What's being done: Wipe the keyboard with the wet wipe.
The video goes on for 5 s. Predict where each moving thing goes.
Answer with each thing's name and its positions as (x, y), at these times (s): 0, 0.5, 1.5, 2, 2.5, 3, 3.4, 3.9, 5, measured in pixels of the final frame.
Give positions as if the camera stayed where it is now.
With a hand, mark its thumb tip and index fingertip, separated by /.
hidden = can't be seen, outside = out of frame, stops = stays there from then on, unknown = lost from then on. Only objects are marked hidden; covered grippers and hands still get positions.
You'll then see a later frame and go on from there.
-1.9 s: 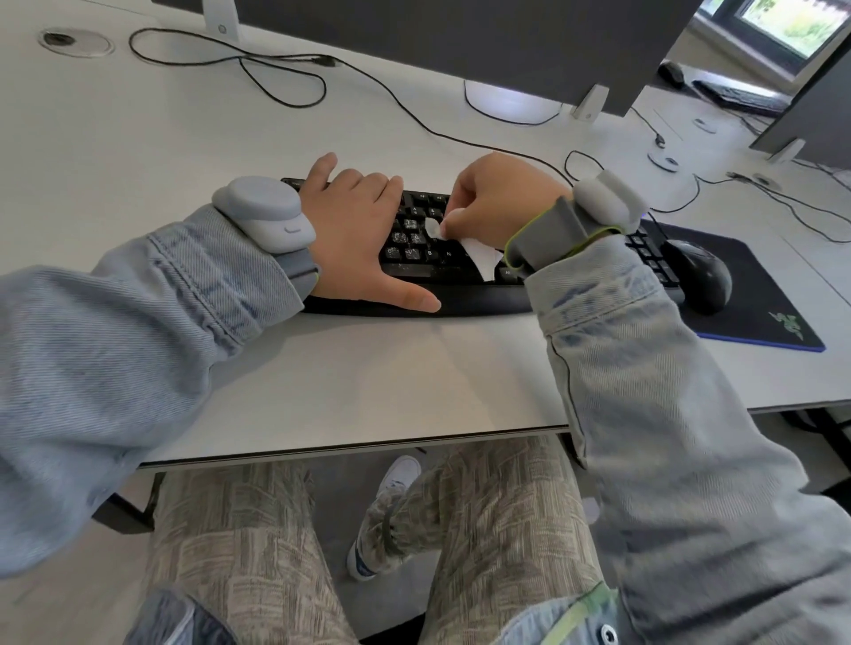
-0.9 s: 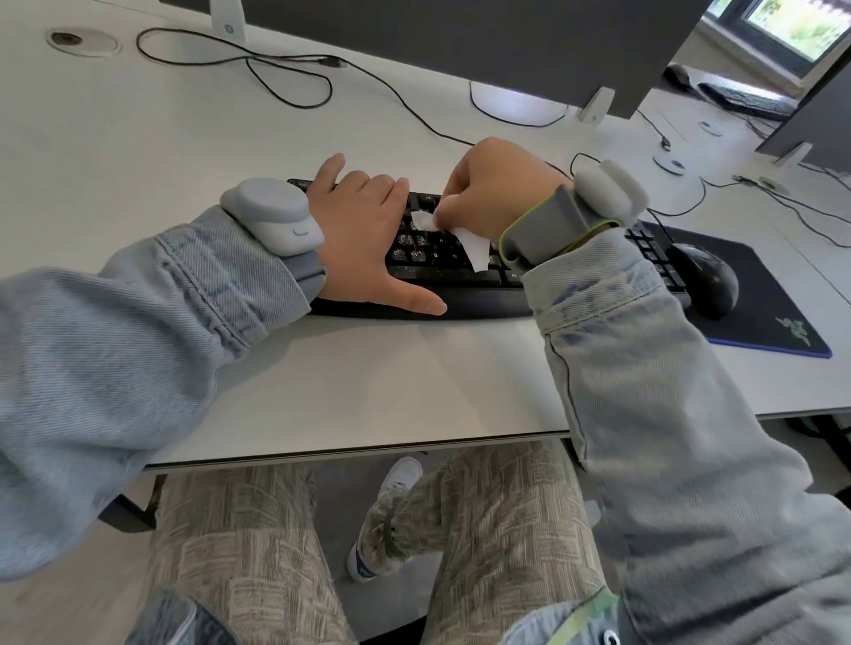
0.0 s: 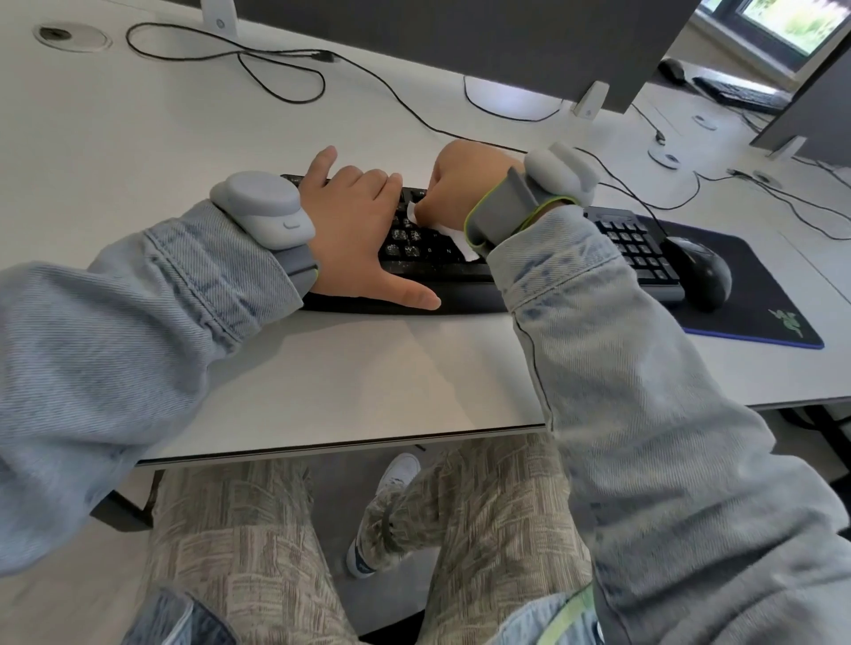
white wet wipe: (449, 235) (468, 252) (463, 244) (457, 273) (460, 232) (423, 183) (407, 182) (316, 185) (356, 182)
left hand: (436, 299)/(390, 176) (435, 300)/(388, 177) (435, 299)/(388, 176) (433, 299)/(386, 174) (412, 300)/(376, 170) (365, 296)/(342, 162) (355, 294)/(327, 162) (357, 295)/(301, 186) (370, 312)/(343, 173)
right hand: (417, 204)/(431, 196) (438, 224)/(448, 230) (436, 207)/(451, 209) (428, 245)/(434, 249) (452, 204)/(448, 206) (405, 174)/(399, 181) (396, 171)/(397, 175) (314, 174)/(316, 178) (366, 166)/(368, 174)

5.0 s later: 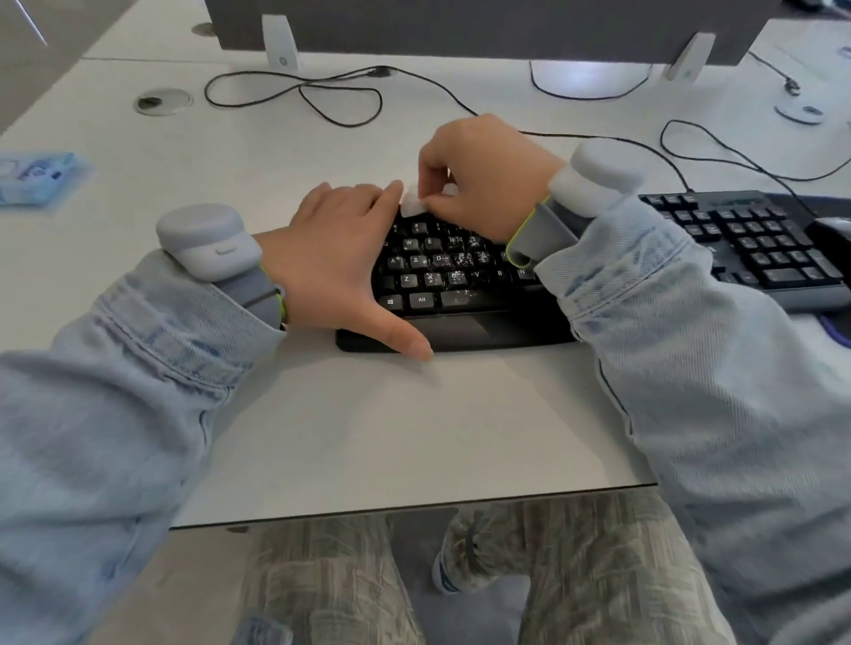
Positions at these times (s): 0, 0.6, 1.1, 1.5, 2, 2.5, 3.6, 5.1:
white wet wipe: (415, 205) (415, 198) (401, 200) (412, 183) (462, 216) (474, 211) (465, 228) (473, 256)
left hand: (436, 353)/(402, 196) (422, 356)/(396, 196) (419, 355)/(400, 203) (416, 351)/(392, 187) (439, 282)/(407, 195) (458, 294)/(407, 209) (451, 313)/(406, 198) (445, 339)/(420, 185)
right hand: (424, 187)/(427, 195) (407, 190)/(424, 195) (394, 193)/(413, 198) (406, 178)/(414, 169) (450, 209)/(462, 205) (459, 199)/(471, 196) (467, 218)/(474, 220) (471, 242)/(485, 243)

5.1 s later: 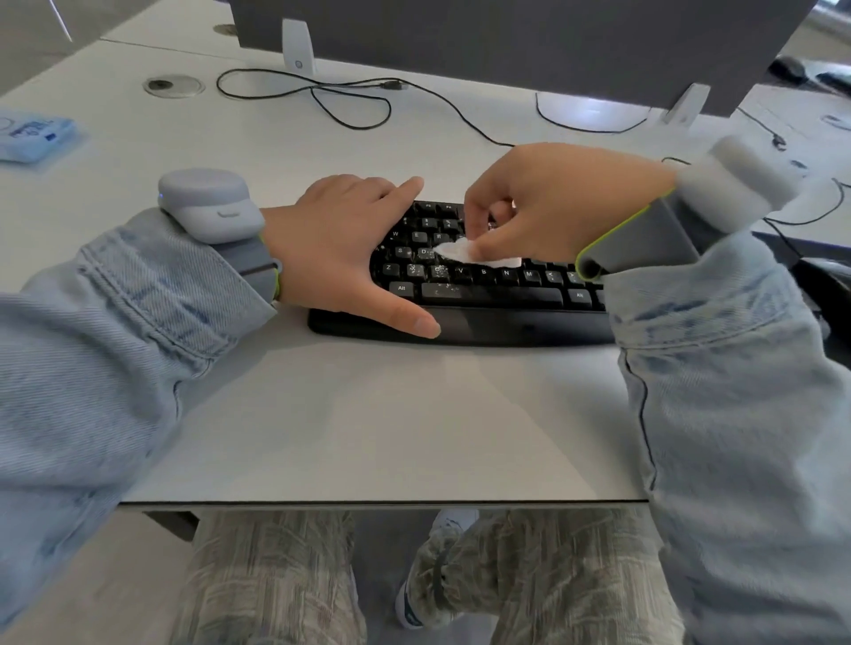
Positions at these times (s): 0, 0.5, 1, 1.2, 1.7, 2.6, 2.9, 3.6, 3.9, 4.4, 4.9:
white wet wipe: (467, 253) (459, 256) (477, 221) (442, 212) (445, 234) (440, 237) (444, 248) (432, 250) (406, 267) (514, 276) (461, 272)
left hand: (431, 331)/(419, 183) (436, 331)/(428, 183) (434, 346)/(431, 191) (434, 348)/(425, 217) (423, 330)/(421, 179) (419, 330)/(413, 184) (408, 334)/(406, 180) (404, 330)/(406, 177) (407, 335)/(406, 181) (404, 334)/(406, 180) (410, 330)/(407, 186)
right hand: (466, 238)/(480, 241) (454, 246)/(480, 249) (457, 189)/(479, 202) (446, 191)/(440, 185) (457, 235)/(449, 227) (448, 236)/(451, 241) (446, 249)/(457, 257) (438, 253)/(453, 259) (415, 267)/(428, 271) (527, 280)/(538, 288) (481, 273)/(489, 277)

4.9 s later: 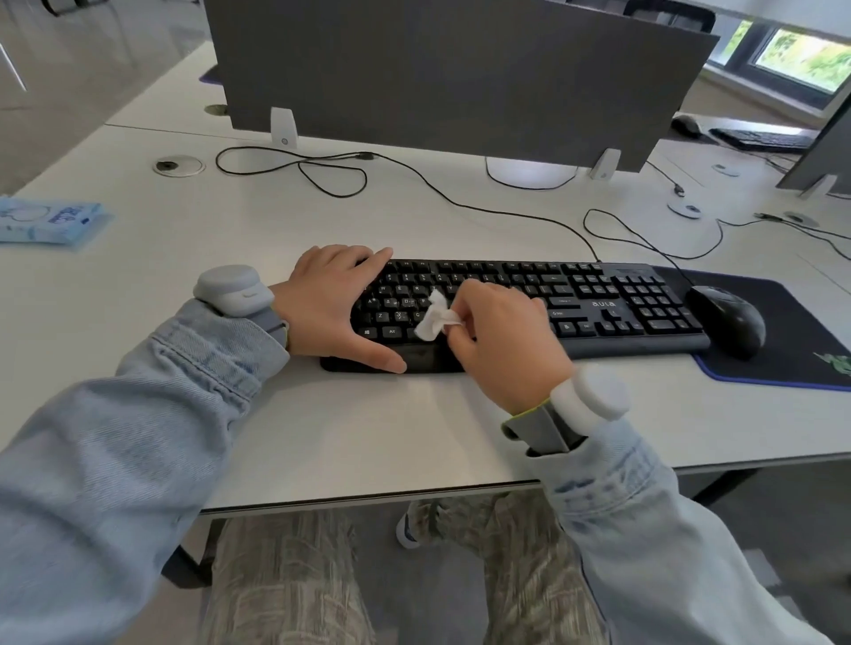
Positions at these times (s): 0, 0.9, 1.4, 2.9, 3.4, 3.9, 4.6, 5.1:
white wet wipe: (436, 317) (382, 315) (315, 325) (376, 252) (395, 249) (415, 258) (409, 248) (399, 262)
left hand: (402, 364)/(388, 249) (356, 376)/(353, 245) (348, 377)/(343, 242) (335, 368)/(326, 244) (351, 363)/(335, 238) stops
right hand: (451, 317)/(458, 319) (389, 313)/(397, 320) (326, 325)/(336, 322) (377, 245)/(388, 250) (400, 244)/(406, 249) (422, 256)/(429, 258) (417, 232)/(417, 246) (404, 249)/(417, 259)

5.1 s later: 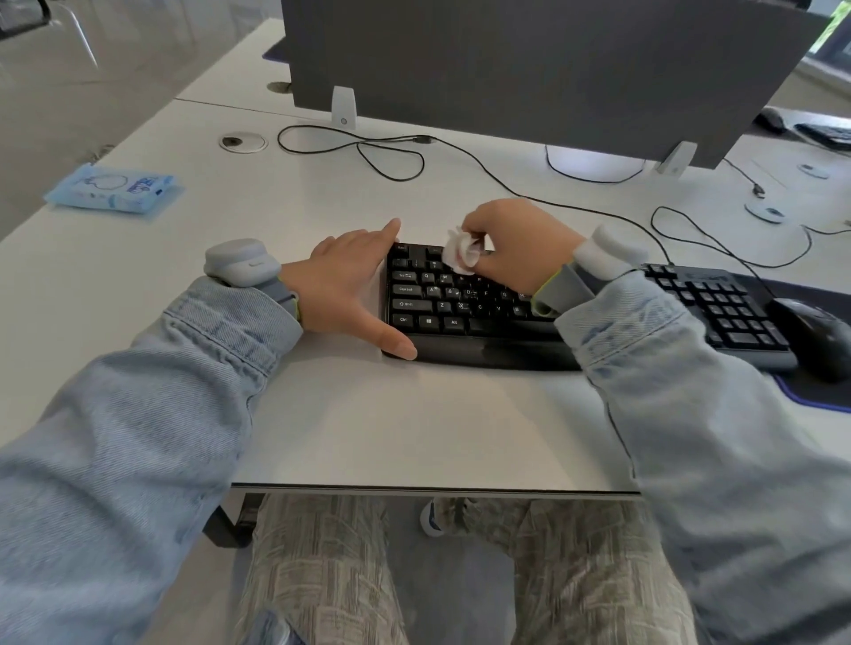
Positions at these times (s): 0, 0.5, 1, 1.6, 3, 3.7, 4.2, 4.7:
white wet wipe: (461, 251) (419, 245) (427, 264) (435, 263) (473, 261) (408, 271) (498, 279) (456, 278)
left hand: (413, 351)/(397, 223) (418, 353)/(410, 238) (414, 354)/(400, 227) (416, 356)/(401, 227) (417, 355)/(399, 229) (422, 353)/(409, 254) (417, 358)/(398, 229) (416, 358)/(398, 229)
right hand: (468, 238)/(480, 249) (437, 241)/(431, 249) (429, 260)/(429, 263) (441, 255)/(451, 263) (476, 254)/(487, 260) (403, 273)/(414, 267) (488, 287)/(508, 281) (460, 272)/(471, 277)

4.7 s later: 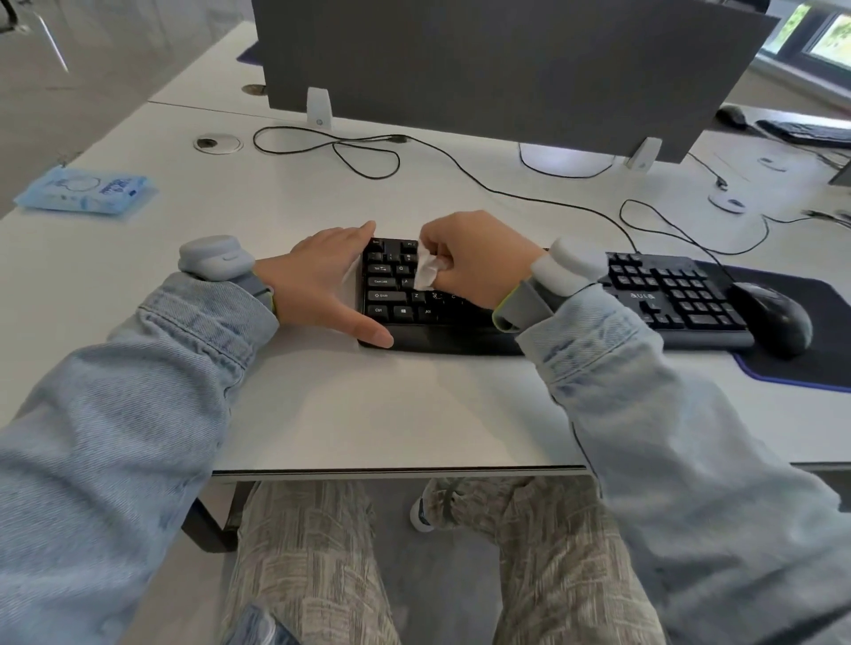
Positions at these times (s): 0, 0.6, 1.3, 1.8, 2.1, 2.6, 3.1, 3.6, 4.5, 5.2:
white wet wipe: (428, 269) (447, 260) (503, 270) (508, 271) (456, 259) (466, 285) (441, 280) (559, 285) (473, 313) (588, 271)
left hand: (390, 346)/(373, 225) (386, 343)/(372, 224) (390, 346)/(371, 224) (389, 342)/(372, 224) (389, 345)/(371, 225) (391, 341)/(373, 223) (390, 344)/(374, 225) (390, 345)/(373, 225) (415, 353)/(398, 218) (562, 355)/(538, 225)
right hand: (432, 264)/(443, 268) (455, 251)/(461, 252) (495, 268)/(506, 262) (507, 267)/(508, 272) (452, 256)/(460, 258) (457, 287)/(464, 288) (443, 271)/(440, 272) (557, 283)/(552, 289) (478, 309)/(481, 301) (587, 269)/(585, 269)

